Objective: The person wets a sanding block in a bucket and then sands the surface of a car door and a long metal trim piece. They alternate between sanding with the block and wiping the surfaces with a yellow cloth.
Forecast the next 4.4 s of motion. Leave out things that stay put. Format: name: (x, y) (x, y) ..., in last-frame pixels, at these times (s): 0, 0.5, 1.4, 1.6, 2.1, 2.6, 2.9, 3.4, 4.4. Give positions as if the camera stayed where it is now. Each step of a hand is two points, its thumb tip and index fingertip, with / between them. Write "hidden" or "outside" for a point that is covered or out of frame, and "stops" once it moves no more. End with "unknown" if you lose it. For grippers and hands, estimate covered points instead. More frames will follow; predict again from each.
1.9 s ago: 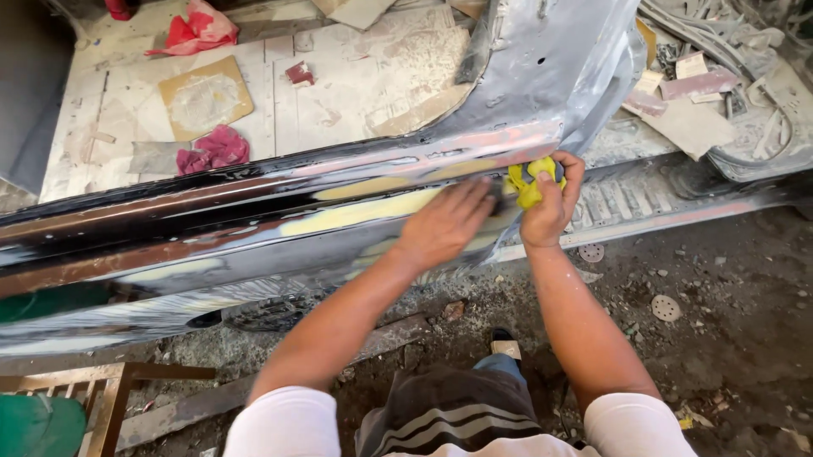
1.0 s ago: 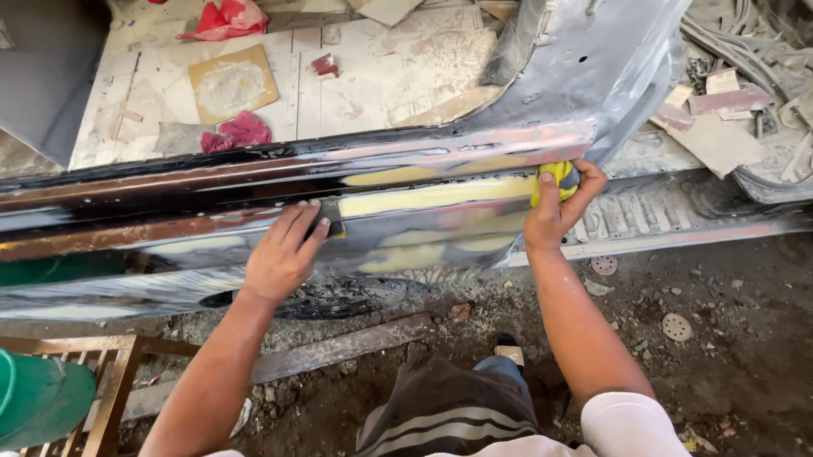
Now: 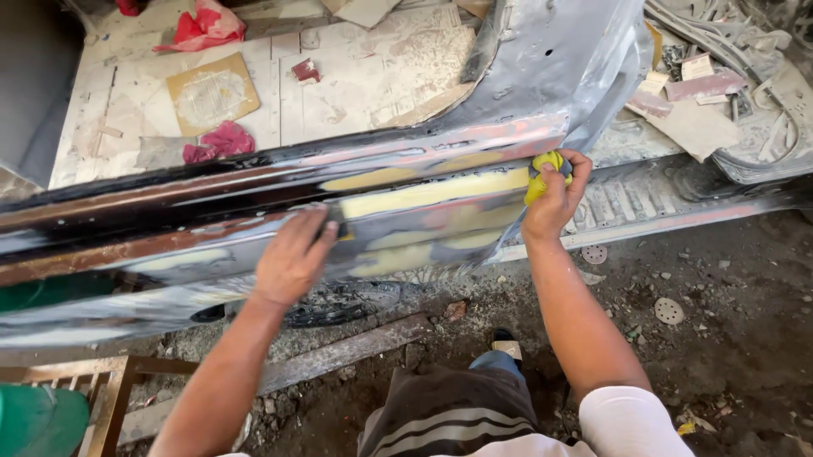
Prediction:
dark sanding block: (334, 222) (491, 198) (269, 235) (274, 237) (416, 176) (351, 192) (545, 155) (351, 197) (238, 189)
yellow cloth: (545, 175) (554, 180) (434, 192) (380, 210) (442, 202) (455, 203) (455, 204) (456, 204) (338, 170)
left hand: (320, 245)/(332, 223) (471, 222)/(488, 197) (278, 255)/(269, 238) (284, 255)/(274, 239) (404, 200)/(411, 185) (338, 208)/(348, 196) (518, 186)/(511, 178) (339, 213)/(343, 208) (272, 204)/(242, 197)
right hand: (549, 168)/(558, 157) (563, 165)/(570, 154) (425, 205)/(422, 194) (381, 220)/(372, 204) (432, 219)/(438, 200) (440, 215)/(451, 202) (435, 227)/(452, 191) (443, 217)/(452, 202) (326, 189)/(326, 179)

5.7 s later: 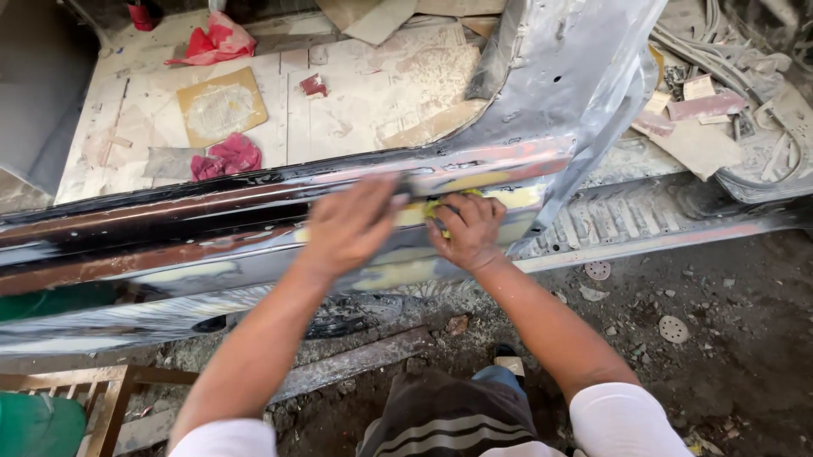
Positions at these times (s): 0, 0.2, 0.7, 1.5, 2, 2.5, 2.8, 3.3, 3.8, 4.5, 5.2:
dark sanding block: (403, 188) (542, 159) (583, 156) (518, 180) (599, 173) (577, 166) (453, 178) (529, 168) (360, 199) (497, 183) (223, 238)
yellow cloth: (438, 209) (437, 212) (435, 217) (447, 221) (455, 224) (447, 219) (459, 229) (451, 223) (444, 216) (437, 203) (429, 187)
left hand: (388, 213)/(401, 197) (510, 194)/(528, 161) (557, 189)/(569, 161) (494, 216)/(508, 186) (576, 202)/(580, 183) (559, 193)/(560, 179) (432, 217)/(449, 188) (506, 201)/(513, 180) (347, 221)/(352, 206) (476, 221)/(478, 209) (228, 250)/(222, 244)
right hand: (431, 219)/(437, 207) (425, 234)/(444, 193) (432, 232)/(437, 220) (443, 240)/(462, 203) (452, 246)/(454, 224) (446, 238)/(449, 219) (440, 223)/(450, 210) (426, 233)/(444, 204) (432, 222)/(441, 212) (433, 238)/(449, 210) (412, 195)/(422, 187)

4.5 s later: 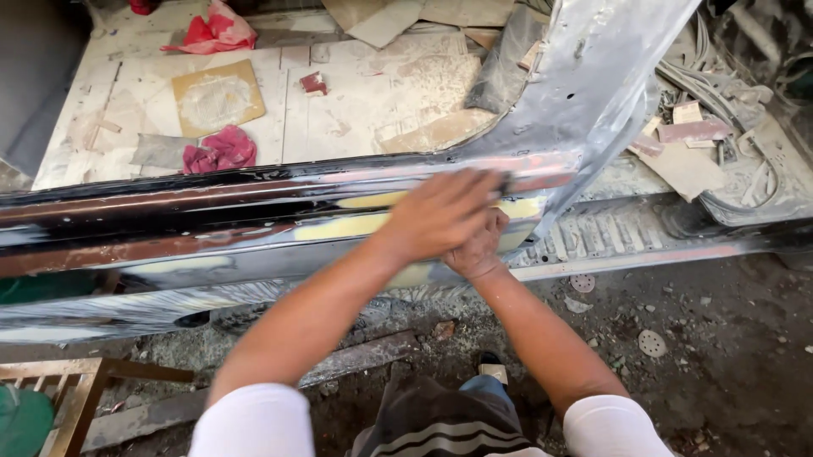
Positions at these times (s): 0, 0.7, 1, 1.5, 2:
dark sanding block: (499, 184) (222, 222) (115, 216) (171, 203) (265, 218)
yellow cloth: (439, 201) (434, 184) (232, 192) (356, 184) (368, 226)
left hand: (477, 220)/(479, 208) (226, 235)/(221, 228) (158, 222)/(113, 218) (206, 215)/(168, 205) (272, 240)/(262, 226)
right hand: (431, 235)/(448, 208) (416, 191)/(427, 183) (224, 215)/(221, 202) (334, 177)/(355, 185) (387, 237)/(368, 230)

